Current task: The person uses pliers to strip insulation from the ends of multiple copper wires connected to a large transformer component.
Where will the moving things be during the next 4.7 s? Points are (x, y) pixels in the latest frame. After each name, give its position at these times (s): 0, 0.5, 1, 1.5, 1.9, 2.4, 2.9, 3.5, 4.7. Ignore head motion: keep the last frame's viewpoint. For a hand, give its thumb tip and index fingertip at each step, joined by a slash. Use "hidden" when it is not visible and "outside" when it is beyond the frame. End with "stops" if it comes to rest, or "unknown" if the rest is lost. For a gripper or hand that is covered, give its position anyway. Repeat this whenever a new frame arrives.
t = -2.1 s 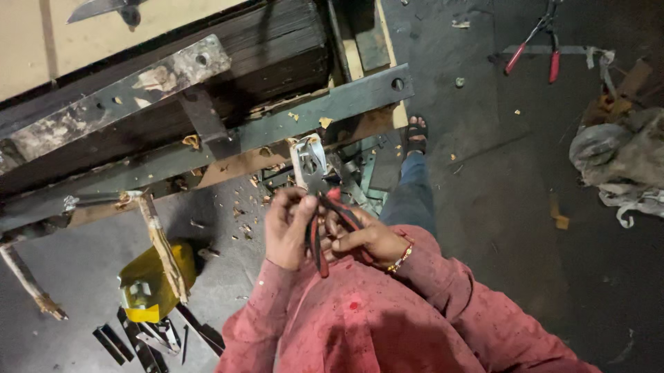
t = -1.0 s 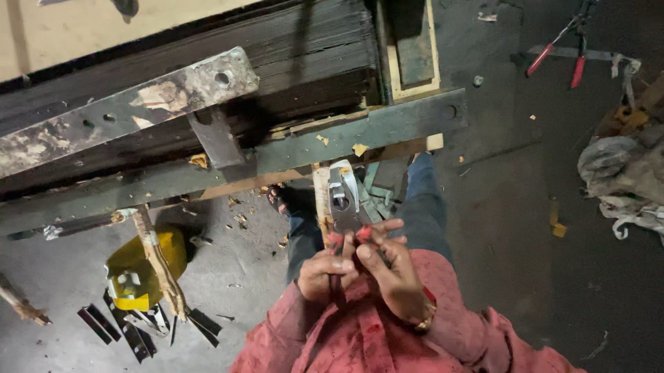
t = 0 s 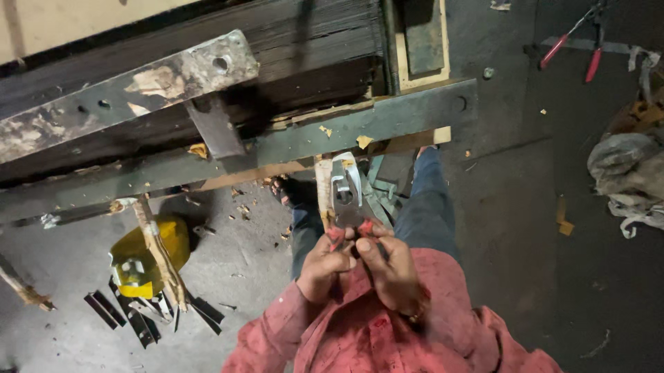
red and black combination pliers: (350, 223) (352, 223) (348, 224) (351, 225) (349, 225) (347, 224) (352, 223) (348, 220) (343, 243)
left hand: (345, 264)/(368, 229) (353, 265)/(379, 227) (351, 256)/(353, 259) (337, 260)/(339, 286) (333, 254)/(338, 279) (331, 256)/(333, 281) (340, 260)/(347, 279) (334, 253)/(341, 280) (350, 288)/(360, 269)
right hand: (363, 245)/(355, 247) (373, 242)/(362, 257) (367, 241)/(359, 244) (367, 241)/(358, 246) (366, 243)/(355, 241) (365, 236)/(355, 249) (366, 235)/(340, 240) (367, 235)/(358, 248) (369, 245)/(359, 231)

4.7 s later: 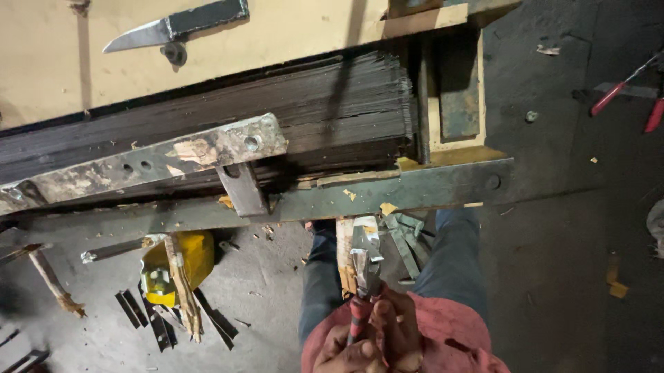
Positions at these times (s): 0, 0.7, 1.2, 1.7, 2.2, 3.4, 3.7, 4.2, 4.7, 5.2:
red and black combination pliers: (364, 295) (363, 299) (364, 282) (406, 294) (444, 298) (389, 326) (369, 333) (357, 321) (398, 322) (386, 324)
left hand: (366, 345)/(378, 324) (371, 343)/(375, 315) (378, 321)/(389, 326) (393, 332)/(396, 311) (374, 313)/(364, 298) (360, 238)/(387, 231) (360, 239)/(393, 243) (363, 230)/(388, 241) (349, 250)/(367, 230) (352, 254)/(370, 235)
right hand: (391, 304)/(382, 285) (407, 304)/(387, 292) (418, 307)/(391, 300) (413, 323)/(404, 293) outside/(443, 301) outside/(401, 364) outside/(358, 346) outside/(339, 329) outside/(398, 323) outside

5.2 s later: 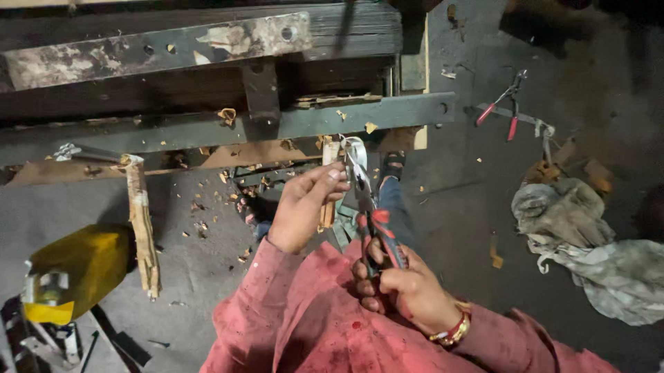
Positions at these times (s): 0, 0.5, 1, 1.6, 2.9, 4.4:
red and black combination pliers: (372, 216) (362, 216) (376, 228) (387, 217) (374, 208) (424, 237)
left hand: (334, 173)/(344, 165) (343, 168)/(358, 158) (347, 168)/(357, 158) (336, 177)/(341, 165) (335, 178)/(343, 165) (360, 175)/(347, 173)
right hand: (384, 288)/(383, 262) (348, 274)/(346, 246) (382, 295)/(374, 270) (415, 275)/(399, 265) (368, 267)/(359, 241) (438, 296)/(413, 240)

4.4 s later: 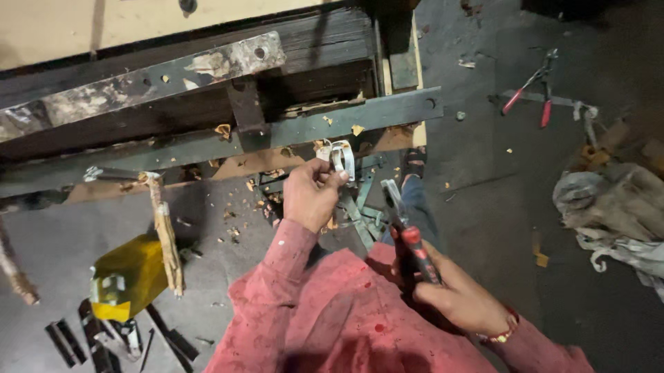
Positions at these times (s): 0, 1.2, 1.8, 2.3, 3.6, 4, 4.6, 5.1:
red and black combination pliers: (407, 233) (354, 218) (344, 221) (347, 220) (346, 197) (349, 199) (352, 220) (359, 227)
left hand: (344, 176)/(334, 174) (352, 206)/(343, 186) (346, 209)/(341, 188) (339, 207)/(336, 189) (358, 193)/(354, 204) (356, 191)/(359, 208) (347, 212)/(346, 212) (342, 217)/(344, 200)
right hand: (419, 291)/(398, 236) (358, 270)/(350, 223) (315, 258)/(330, 213) (351, 276)/(337, 233) (334, 258)/(348, 217) (328, 251)/(360, 207) (362, 270)/(343, 235) (377, 286)/(346, 247)

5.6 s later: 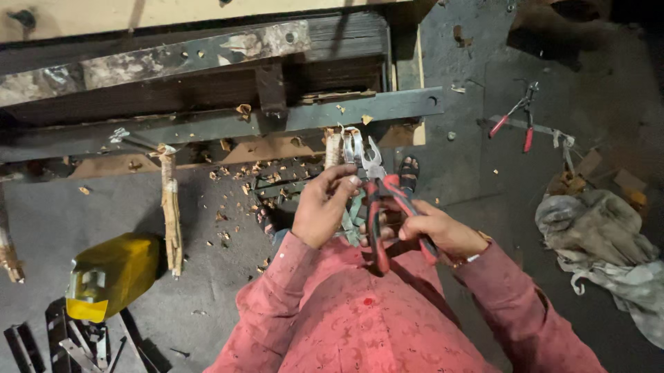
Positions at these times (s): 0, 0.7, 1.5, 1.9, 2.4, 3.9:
red and black combination pliers: (382, 186) (358, 173) (353, 170) (354, 168) (353, 167) (354, 173)
left hand: (352, 182)/(355, 171) (347, 173)/(350, 173) (344, 175)/(352, 178) (342, 174)/(352, 182) (340, 175)/(352, 183) (338, 181)/(348, 193)
right hand: (408, 234)/(368, 204) (375, 214)/(354, 187) (363, 201)/(356, 193) (361, 190)/(351, 188) (360, 189)/(350, 184) (364, 189)/(353, 191)

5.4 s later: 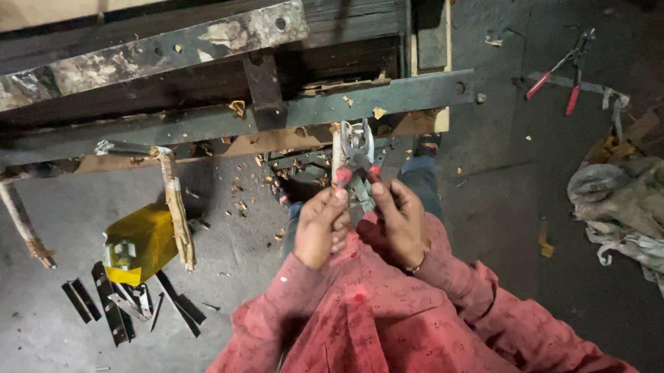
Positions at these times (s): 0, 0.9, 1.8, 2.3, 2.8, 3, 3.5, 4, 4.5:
red and black combination pliers: (358, 168) (356, 171) (357, 168) (360, 165) (360, 172) (364, 171) (360, 170) (357, 164) (390, 184)
left hand: (347, 192)/(345, 206) (337, 189)/(345, 215) (337, 189)/(346, 211) (340, 191)/(351, 211) (345, 187)/(355, 209) (351, 190)/(358, 209) (354, 190)/(361, 212) (364, 180)/(368, 204) (396, 219)/(386, 208)
right hand: (375, 188)/(376, 202) (370, 189)/(359, 202) (370, 186)/(364, 212) (371, 181)/(360, 213) (374, 190)/(350, 209) (375, 188)/(348, 210) (375, 183)/(349, 210) (377, 189)/(356, 212) (398, 222)/(385, 203)

